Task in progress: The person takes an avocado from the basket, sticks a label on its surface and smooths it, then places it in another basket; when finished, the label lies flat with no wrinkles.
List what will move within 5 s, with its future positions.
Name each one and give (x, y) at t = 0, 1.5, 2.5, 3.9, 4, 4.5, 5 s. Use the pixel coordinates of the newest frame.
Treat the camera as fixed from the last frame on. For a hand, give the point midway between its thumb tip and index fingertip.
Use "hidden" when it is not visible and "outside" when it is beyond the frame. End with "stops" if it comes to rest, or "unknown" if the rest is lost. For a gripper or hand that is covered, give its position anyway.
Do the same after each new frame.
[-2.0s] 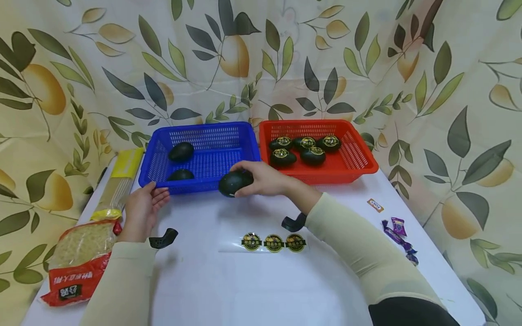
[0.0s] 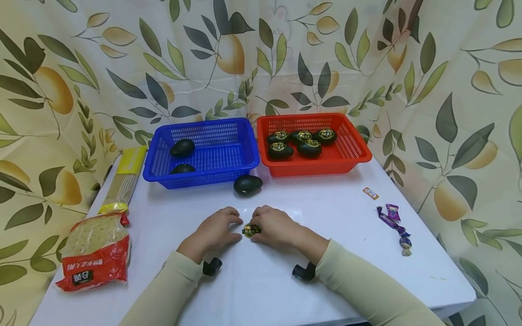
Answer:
dark green avocado: (248, 185) (248, 185) (246, 186) (248, 190) (248, 190) (250, 190) (295, 193)
round black and gold label: (250, 230) (247, 195) (245, 182) (246, 189) (247, 189) (250, 189) (293, 191)
left hand: (251, 229) (253, 200) (247, 184) (251, 184) (250, 185) (251, 187) (276, 180)
right hand: (260, 233) (263, 198) (263, 181) (256, 189) (256, 191) (253, 191) (298, 190)

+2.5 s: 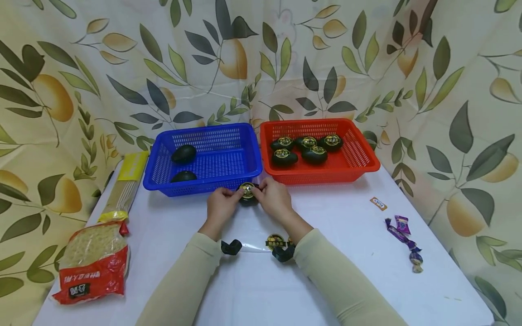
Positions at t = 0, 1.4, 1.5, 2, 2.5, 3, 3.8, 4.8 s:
dark green avocado: (248, 195) (250, 198) (250, 199) (252, 199) (298, 203) (340, 148) (337, 152) (337, 155)
round black and gold label: (247, 190) (248, 197) (249, 198) (251, 197) (295, 202) (337, 146) (334, 151) (335, 153)
left hand: (249, 192) (253, 192) (253, 193) (253, 195) (279, 189) (288, 176) (287, 175) (175, 185)
right hand: (266, 189) (258, 198) (258, 199) (256, 199) (303, 200) (344, 145) (342, 149) (237, 154)

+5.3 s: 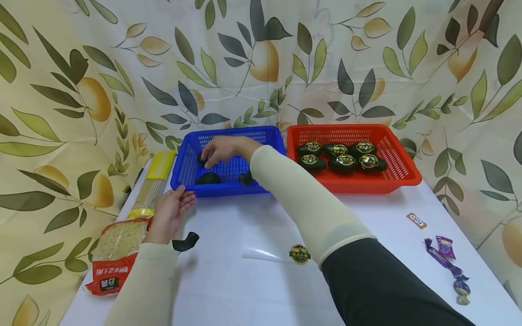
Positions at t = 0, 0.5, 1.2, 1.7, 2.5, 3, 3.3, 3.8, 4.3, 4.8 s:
dark green avocado: (209, 179) (209, 179) (207, 174) (239, 166) (275, 203) stops
round black and gold label: (299, 254) (299, 254) (299, 254) (299, 254) (299, 254) (299, 254) (299, 254) (299, 254) (298, 250) (296, 229)
left hand: (193, 187) (194, 187) (193, 186) (195, 188) (195, 188) (195, 188) (232, 204) (300, 253) (300, 253) (297, 236)
right hand: (214, 164) (212, 178) (214, 172) (250, 166) (286, 204) (290, 200) (300, 213) (312, 261) (313, 257) (312, 233)

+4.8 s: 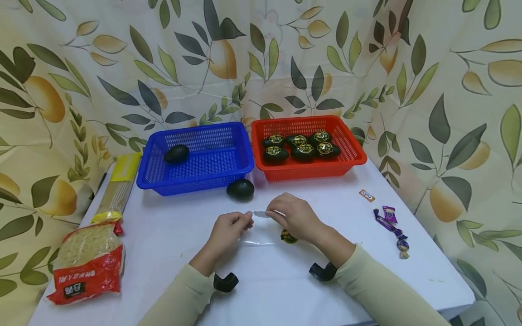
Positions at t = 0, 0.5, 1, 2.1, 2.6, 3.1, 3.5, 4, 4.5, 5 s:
dark green avocado: (241, 189) (241, 189) (243, 191) (243, 197) (240, 197) (240, 197) (242, 197) (278, 184) (295, 146) (279, 155)
round black and gold label: (262, 214) (249, 202) (244, 186) (243, 191) (240, 191) (241, 191) (244, 192) (283, 180) (297, 142) (281, 154)
left hand: (263, 219) (252, 207) (247, 188) (251, 192) (247, 188) (246, 189) (246, 190) (269, 181) (282, 171) (280, 170)
right hand: (276, 214) (265, 201) (259, 185) (253, 193) (249, 194) (250, 190) (250, 193) (289, 181) (302, 144) (288, 155)

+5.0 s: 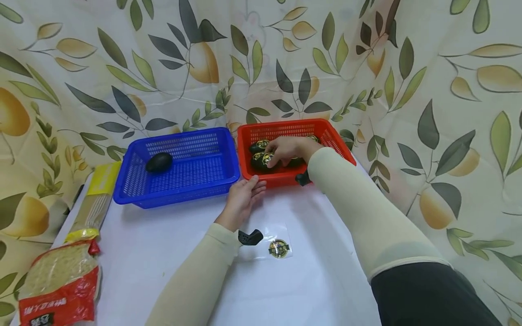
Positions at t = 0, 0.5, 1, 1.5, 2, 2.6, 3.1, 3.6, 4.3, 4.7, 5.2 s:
dark green avocado: (159, 163) (159, 163) (159, 163) (159, 163) (159, 163) (157, 162) (159, 154) (194, 161) (236, 205) (230, 199) (230, 201)
left hand: (267, 177) (268, 177) (265, 181) (182, 190) (149, 192) (149, 192) (149, 193) (150, 193) (150, 192) (151, 193) (191, 207)
right hand: (275, 161) (276, 173) (270, 167) (215, 158) (177, 157) (167, 161) (166, 153) (204, 160) (247, 204) (241, 197) (257, 204)

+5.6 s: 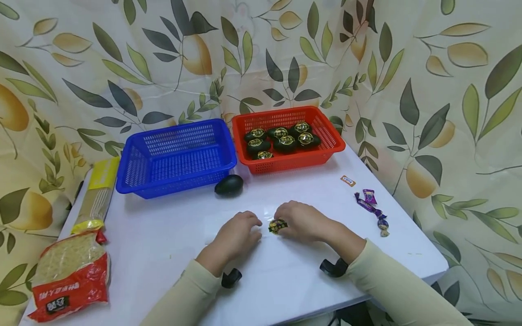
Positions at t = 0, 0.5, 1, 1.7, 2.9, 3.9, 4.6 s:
round black and gold label: (277, 226) (276, 225) (274, 218) (250, 202) (233, 185) stops
left hand: (269, 228) (274, 228) (273, 227) (252, 206) (237, 187) (239, 184) (235, 186)
right hand: (286, 225) (286, 231) (288, 218) (263, 202) (250, 183) (241, 187) (237, 189)

